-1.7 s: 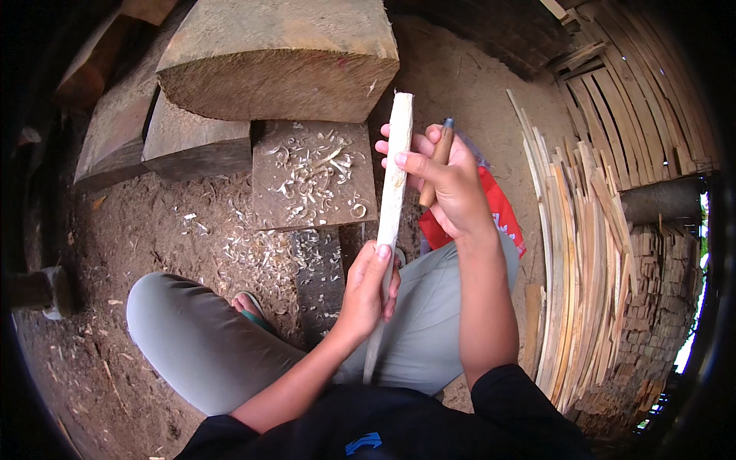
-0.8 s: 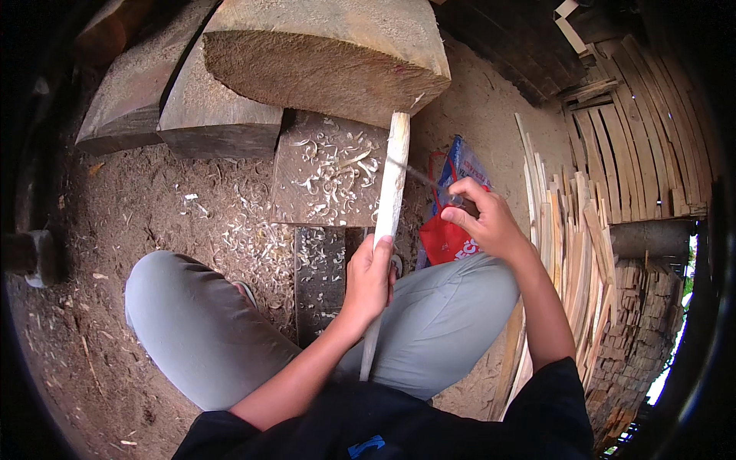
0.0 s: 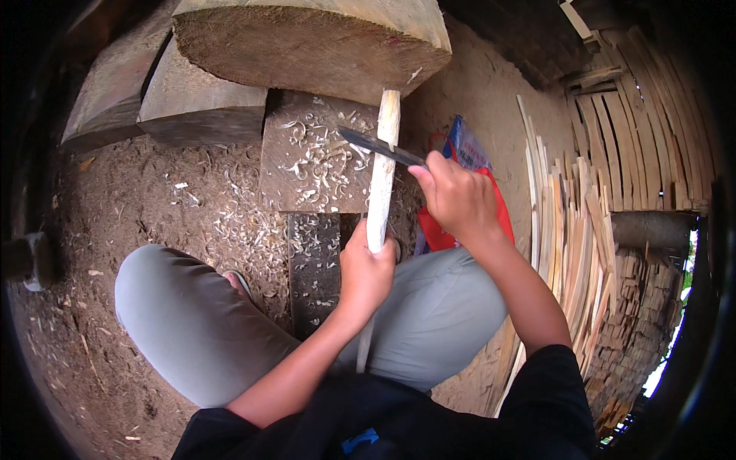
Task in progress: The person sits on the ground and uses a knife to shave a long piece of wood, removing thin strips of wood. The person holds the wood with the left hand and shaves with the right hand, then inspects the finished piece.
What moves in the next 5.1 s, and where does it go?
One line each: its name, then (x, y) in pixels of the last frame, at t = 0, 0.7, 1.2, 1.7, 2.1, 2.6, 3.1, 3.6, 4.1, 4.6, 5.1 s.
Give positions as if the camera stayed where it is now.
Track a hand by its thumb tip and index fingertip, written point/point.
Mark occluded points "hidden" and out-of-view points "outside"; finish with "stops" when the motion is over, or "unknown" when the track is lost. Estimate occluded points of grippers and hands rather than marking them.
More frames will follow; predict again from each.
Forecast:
knife with wooden handle: (409, 159) (424, 149) (418, 211) (409, 209) (412, 226) (409, 219) (401, 204) (409, 200) (400, 180) (403, 172) (409, 151)
right hand: (413, 169)/(438, 176) (429, 159)/(443, 165) (425, 216)/(443, 224) (409, 220)/(434, 227) (414, 234)/(439, 239) (412, 227)/(436, 232) (405, 215)/(430, 222) (409, 206)/(431, 215) (406, 192)/(430, 203) (412, 180)/(430, 192) (421, 158)/(432, 175)

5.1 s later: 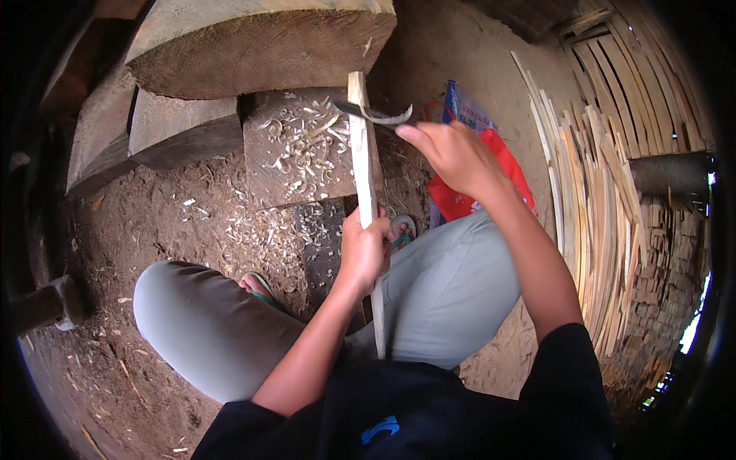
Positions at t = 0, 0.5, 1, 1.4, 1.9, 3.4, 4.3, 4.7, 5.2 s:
knife with wooden handle: (393, 124) (397, 114) (389, 137) (389, 128) (384, 103) (378, 129) (397, 130) (380, 110) (400, 127)
right hand: (405, 129)/(424, 144) (405, 122)/(429, 146) (396, 143)/(424, 159) (396, 131)/(419, 145) (395, 111)/(421, 133) (389, 144)/(416, 155) (401, 137)/(426, 154) (388, 119)/(411, 135) (405, 130)/(432, 156)

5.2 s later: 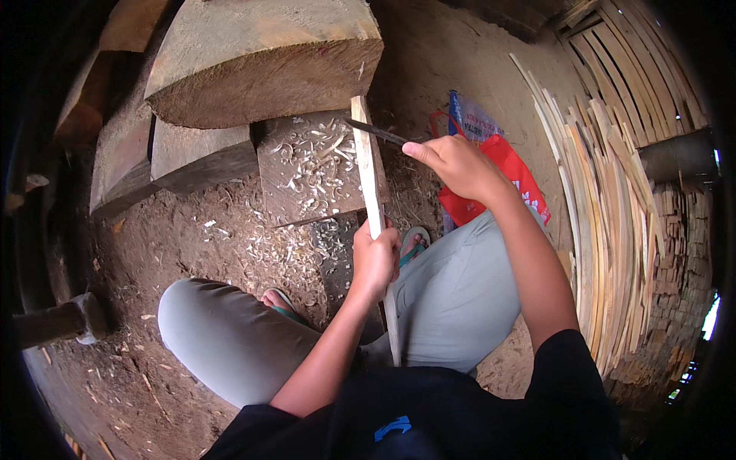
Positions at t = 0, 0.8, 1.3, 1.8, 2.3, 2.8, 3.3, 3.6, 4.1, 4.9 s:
knife with wooden handle: (401, 141) (379, 121) (393, 114) (405, 107) (410, 129) (398, 182) (382, 184) (376, 177) (385, 171) (380, 169)
left hand: (395, 237)/(393, 237) (395, 236)/(393, 235) (396, 234)/(394, 231) (396, 237)/(393, 234) (393, 233)/(390, 228) (382, 230)/(373, 227) (375, 235)/(370, 225) (375, 237)/(369, 226) (375, 238)/(370, 226) (381, 238)/(376, 226)
right hand: (406, 144)/(435, 166) (392, 129)/(419, 147) (400, 121)/(436, 140) (408, 112)/(442, 125) (412, 143)/(446, 149) (400, 189)/(427, 190) (389, 191)/(422, 193) (386, 186)/(418, 189) (389, 180)/(418, 185) (389, 178)/(421, 183)

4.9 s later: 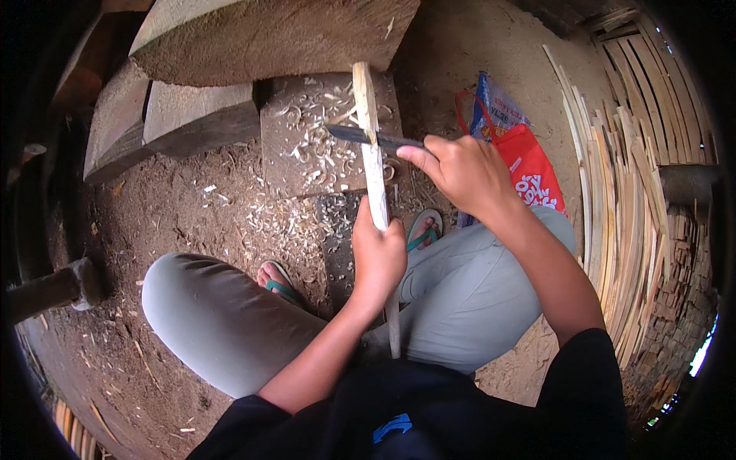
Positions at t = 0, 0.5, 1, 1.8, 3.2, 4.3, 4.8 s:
knife with wooden handle: (397, 144) (397, 138) (396, 141) (399, 130) (413, 129) (399, 122) (436, 84)
left hand: (390, 221)/(386, 207) (388, 220)/(384, 213) (390, 221)/(387, 208) (388, 217)/(383, 210) (401, 222)/(392, 219) stops
right hand: (407, 155)/(442, 164) (401, 152)/(437, 155) (406, 150)/(439, 167) (405, 144)/(443, 143) (430, 134)/(444, 150) (415, 124)/(433, 137) (451, 92)/(464, 122)

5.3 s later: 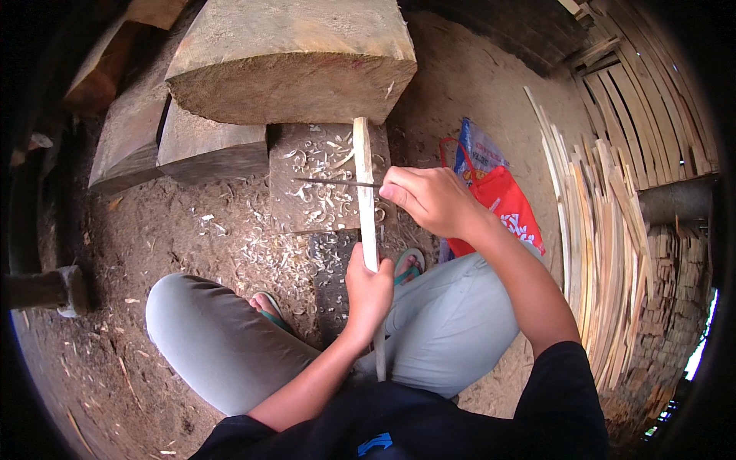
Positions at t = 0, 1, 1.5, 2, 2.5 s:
knife with wooden handle: (373, 185) (392, 169) (393, 161) (395, 150) (399, 156)
right hand: (387, 187)/(398, 185) (401, 177)/(432, 187) (398, 169)/(428, 177) (399, 153)/(427, 164) (402, 169)/(430, 171)

